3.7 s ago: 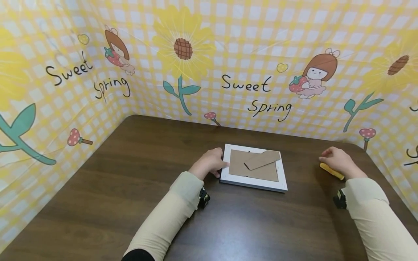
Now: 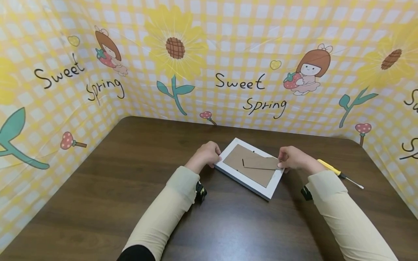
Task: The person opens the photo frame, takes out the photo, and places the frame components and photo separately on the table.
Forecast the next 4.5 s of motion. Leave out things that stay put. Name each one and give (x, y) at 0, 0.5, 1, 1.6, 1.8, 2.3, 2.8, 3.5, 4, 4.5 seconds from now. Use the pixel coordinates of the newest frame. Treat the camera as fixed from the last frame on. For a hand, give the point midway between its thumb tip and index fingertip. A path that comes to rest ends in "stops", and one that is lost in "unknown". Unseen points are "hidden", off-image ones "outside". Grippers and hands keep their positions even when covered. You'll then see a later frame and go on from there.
left hand: (213, 157) (214, 154) (215, 153) (215, 152) (212, 153) (215, 167) (219, 166) (219, 162) (218, 159) (220, 158)
right hand: (270, 164) (272, 166) (272, 168) (273, 169) (271, 162) (257, 155) (258, 156) (259, 159) (261, 164) (260, 169)

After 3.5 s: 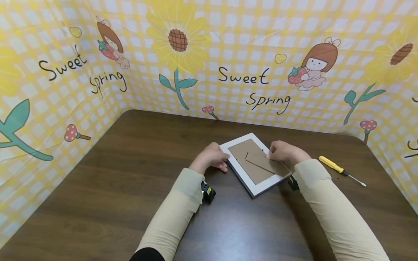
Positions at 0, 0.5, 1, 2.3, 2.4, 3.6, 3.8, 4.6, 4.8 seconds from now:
left hand: (220, 158) (220, 154) (222, 153) (222, 152) (219, 154) (222, 163) (221, 163) (221, 167) (223, 167)
right hand: (261, 155) (262, 160) (262, 165) (261, 159) (262, 158) (266, 164) stops

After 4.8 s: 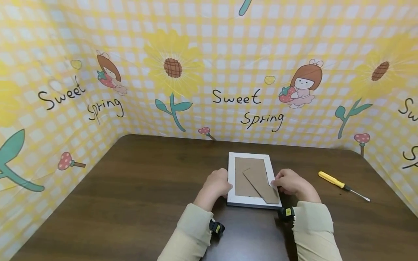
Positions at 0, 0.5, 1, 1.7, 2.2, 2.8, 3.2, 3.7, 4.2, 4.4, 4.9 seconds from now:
white photo frame: (252, 179) (252, 177) (251, 175) (249, 171) (250, 168) (248, 167) (247, 166) (244, 165) (241, 164) (239, 164) (236, 163)
brown backing board with stand: (252, 178) (252, 176) (250, 174) (248, 168) (248, 166) (247, 165) (246, 164) (243, 163) (239, 164) (237, 164) (232, 164)
left hand: (222, 186) (221, 184) (220, 184) (219, 183) (219, 184) (220, 182) (220, 172) (226, 154) (230, 155) (229, 155) (225, 154)
right hand: (266, 182) (266, 179) (266, 175) (261, 164) (259, 160) (256, 158) (254, 156) (250, 153) (246, 151) (245, 152) (239, 152)

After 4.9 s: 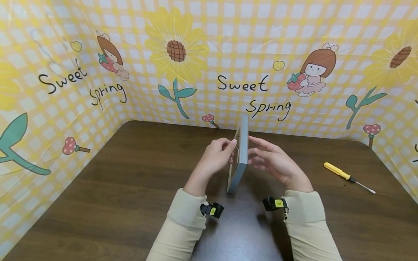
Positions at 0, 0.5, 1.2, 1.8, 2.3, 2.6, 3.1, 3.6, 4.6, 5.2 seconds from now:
white photo frame: (240, 154) (236, 154) (231, 153) (227, 154) (226, 154) (225, 154) (228, 156) (230, 156) (229, 158) (230, 160)
left hand: (229, 145) (225, 141) (220, 143) (216, 143) (214, 144) (212, 143) (212, 146) (212, 148) (209, 153) (208, 159)
right hand: (243, 142) (237, 143) (230, 145) (225, 147) (221, 152) (220, 153) (223, 157) (246, 145) (243, 158) (245, 159)

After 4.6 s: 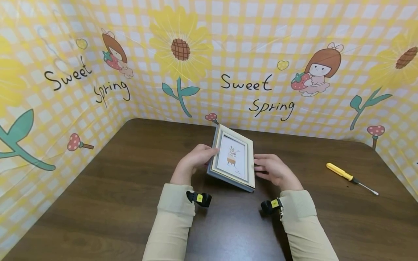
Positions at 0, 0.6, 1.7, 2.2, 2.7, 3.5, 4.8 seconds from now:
white photo frame: (232, 157) (232, 159) (233, 160) (233, 160) (234, 160) (243, 157) (284, 158)
left hand: (212, 152) (211, 157) (210, 159) (209, 159) (210, 157) (216, 156) (254, 161)
right hand: (246, 158) (248, 158) (248, 158) (247, 159) (248, 161) (257, 156) (296, 157)

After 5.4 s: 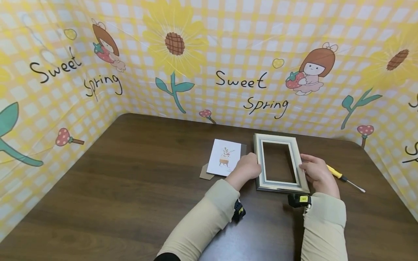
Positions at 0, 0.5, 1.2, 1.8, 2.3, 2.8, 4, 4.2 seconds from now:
left hand: (249, 166) (251, 169) (229, 143) (207, 147) (206, 151) (206, 153) (205, 159) (204, 159)
right hand: (292, 159) (293, 161) (285, 148) (251, 145) (239, 149) (237, 148) (233, 162) (231, 162)

